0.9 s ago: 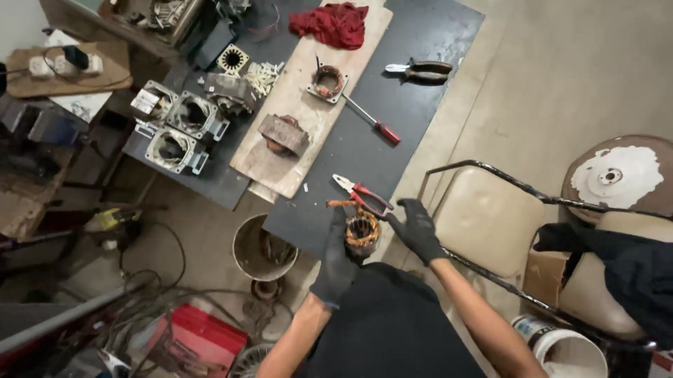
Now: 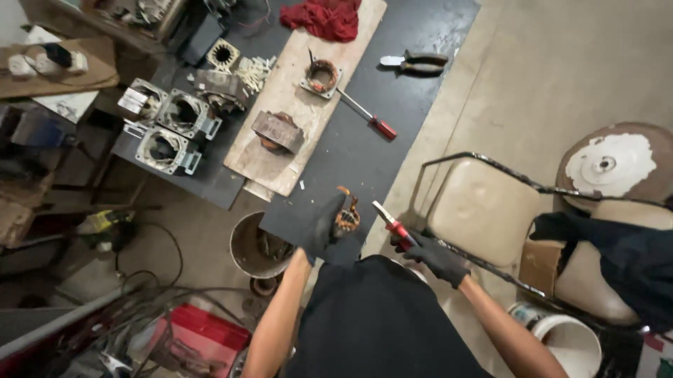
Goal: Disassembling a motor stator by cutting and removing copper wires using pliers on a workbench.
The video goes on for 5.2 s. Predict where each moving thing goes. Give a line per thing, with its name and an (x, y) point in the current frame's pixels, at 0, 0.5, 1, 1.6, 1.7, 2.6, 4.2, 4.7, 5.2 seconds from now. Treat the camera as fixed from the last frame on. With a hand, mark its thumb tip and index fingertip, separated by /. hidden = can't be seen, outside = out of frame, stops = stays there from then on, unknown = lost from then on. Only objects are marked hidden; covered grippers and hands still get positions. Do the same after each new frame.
red-handled pliers: (395, 227) (395, 234) (391, 241) (386, 233) (386, 230) (389, 222) (386, 201) (382, 230) (382, 217)
small stator with loose copper windings: (346, 218) (364, 220) (366, 226) (365, 219) (366, 213) (353, 215) (353, 214) (355, 219) (358, 213)
left hand: (351, 200)/(347, 209) (381, 207)/(380, 197) (379, 216)/(382, 211) (373, 201)/(354, 212) (371, 197)/(354, 211) (330, 187)/(334, 189) (330, 189)/(333, 200) (341, 190)/(336, 199) (349, 190)/(344, 197)
right hand: (395, 255)/(388, 238) (396, 265)/(394, 240) (386, 266)/(388, 255) (378, 249)/(382, 256) (378, 249)/(382, 256) (381, 255)/(381, 254) (404, 248)/(384, 261) (369, 261)/(368, 264) (379, 246)/(388, 238)

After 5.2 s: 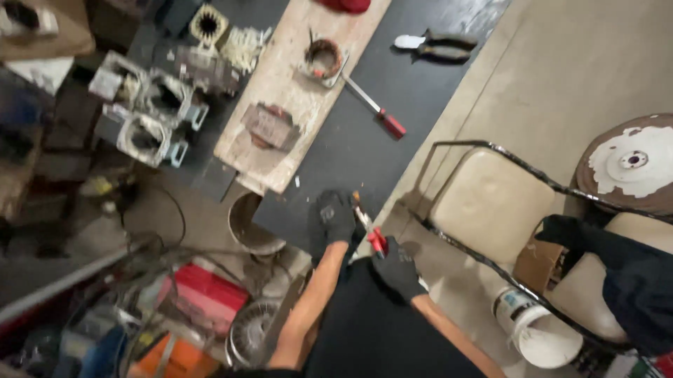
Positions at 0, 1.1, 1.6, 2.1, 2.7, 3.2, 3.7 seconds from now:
red-handled pliers: (374, 236) (375, 224) (366, 236) (361, 239) (361, 239) (362, 247) (361, 250)
left hand: (344, 191)/(339, 195) (343, 198)/(342, 193) (335, 188)/(339, 198) (336, 193)/(337, 200) (332, 195)/(335, 204) (334, 200)/(337, 209) (337, 198)/(338, 204)
right hand: (371, 255)/(382, 244) (367, 246)/(368, 237) (354, 245)/(355, 254) (345, 251)/(354, 260) (349, 255)/(352, 250) (348, 253)/(352, 254) (354, 255)/(357, 257)

